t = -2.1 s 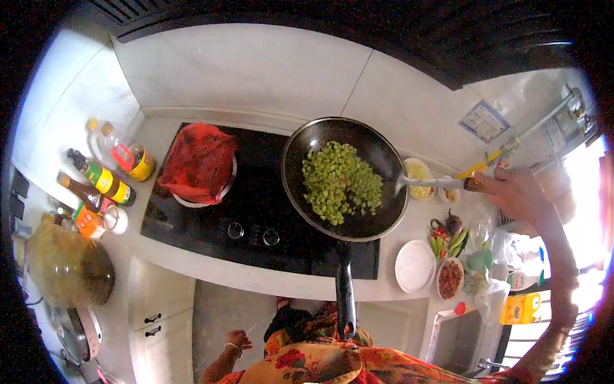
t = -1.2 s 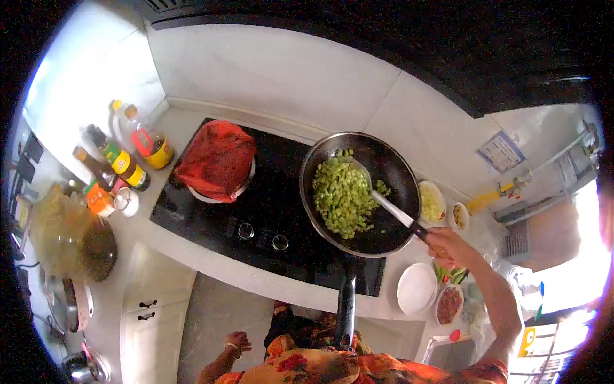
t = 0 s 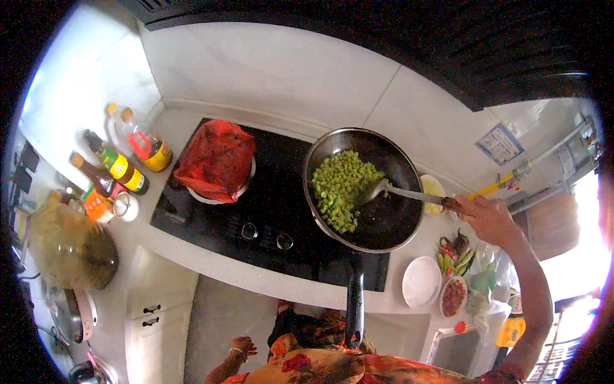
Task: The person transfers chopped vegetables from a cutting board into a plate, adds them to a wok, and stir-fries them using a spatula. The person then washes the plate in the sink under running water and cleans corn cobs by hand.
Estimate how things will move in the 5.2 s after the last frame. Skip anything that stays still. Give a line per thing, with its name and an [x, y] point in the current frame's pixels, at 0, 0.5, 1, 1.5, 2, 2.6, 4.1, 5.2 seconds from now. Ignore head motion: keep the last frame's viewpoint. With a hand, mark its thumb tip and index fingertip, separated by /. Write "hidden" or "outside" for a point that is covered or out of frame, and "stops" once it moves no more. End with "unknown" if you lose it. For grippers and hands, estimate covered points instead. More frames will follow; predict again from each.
metal spatula with wooden handle: [416, 196] [405, 213] [406, 229] [400, 207] [397, 187] [429, 225] [440, 220] [397, 201]
right hand: [470, 221]/[462, 204] [434, 252]/[432, 251] [459, 276]/[456, 252] [450, 257]/[444, 231] [450, 225]/[434, 201] [488, 259]/[476, 236] [493, 237]/[478, 223] [434, 231]/[428, 224]

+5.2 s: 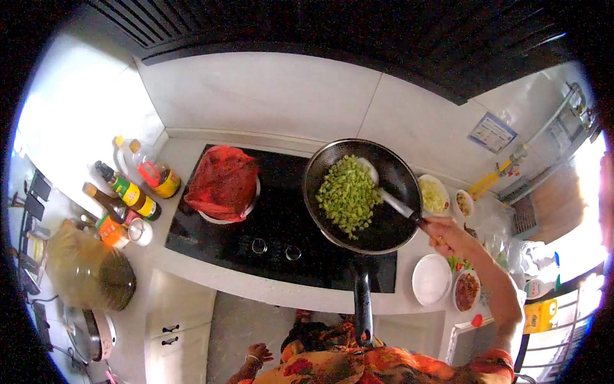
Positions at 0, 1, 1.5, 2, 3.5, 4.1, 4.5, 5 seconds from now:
metal spatula with wooden handle: [394, 203] [396, 191] [389, 169] [443, 226] [424, 218] [291, 177] [309, 184] [309, 184]
left hand: [264, 344]/[266, 343] [263, 346]/[267, 346] [267, 351]/[268, 350] [266, 342]/[268, 342] [261, 342]/[267, 343] [248, 295]/[251, 299] [280, 294]/[283, 298] [341, 326]/[340, 329]
right hand: [433, 226]/[427, 221] [447, 229]/[435, 206] [441, 213]/[421, 186] [500, 256]/[485, 233] [477, 248]/[464, 230] [309, 234]/[309, 189] [341, 254]/[348, 229] [448, 347]/[459, 339]

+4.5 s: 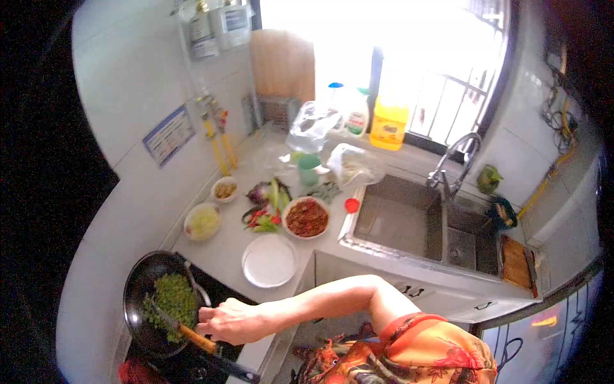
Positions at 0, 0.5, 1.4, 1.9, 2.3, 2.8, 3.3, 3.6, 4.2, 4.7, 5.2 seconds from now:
left hand: [282, 363]/[287, 362] [332, 328]/[335, 328] [344, 303]/[346, 304] [370, 316]/[371, 317] [388, 333]/[388, 333] [391, 324]/[389, 324] [375, 329]/[373, 329] [368, 330]/[368, 326] [363, 336]/[360, 329] [369, 336]/[369, 336] [461, 291]/[458, 289]
right hand: [219, 339]/[202, 325] [399, 241]/[397, 226] [460, 240]/[456, 242] [470, 259]/[469, 240] [568, 224]/[583, 220] unknown

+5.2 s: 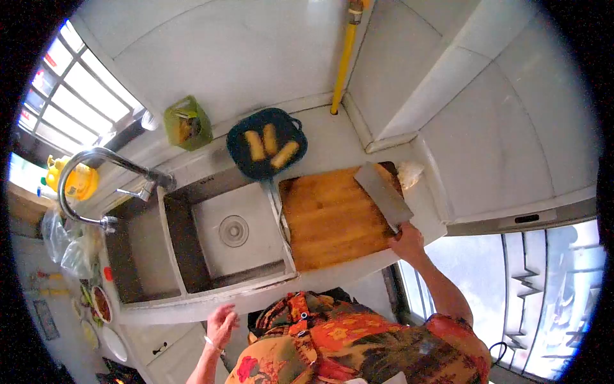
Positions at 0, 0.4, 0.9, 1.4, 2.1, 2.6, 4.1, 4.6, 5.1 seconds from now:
cleaver with wooden handle: [385, 199] [322, 217] [231, 223] [240, 224] [232, 225] [362, 214] [370, 209] stops
bunch of corn cobs: [270, 146] [270, 146] [270, 146] [270, 146] [270, 146] [270, 146] [274, 137] [228, 158] [215, 243]
left hand: [234, 314]/[235, 307] [228, 252]/[212, 233] [218, 238]/[198, 231] [229, 238]/[208, 228] [214, 253]/[210, 249] [223, 243]/[211, 230] [285, 153]/[269, 122] [234, 180]/[214, 142] [226, 249]/[203, 238]
right hand: [388, 238]/[398, 230] [344, 263]/[346, 250] [238, 250]/[240, 241] [247, 250]/[249, 240] [243, 238]/[246, 249] [381, 249]/[386, 237] [388, 241]/[394, 233] [358, 229]/[368, 214] [247, 206]/[253, 201]

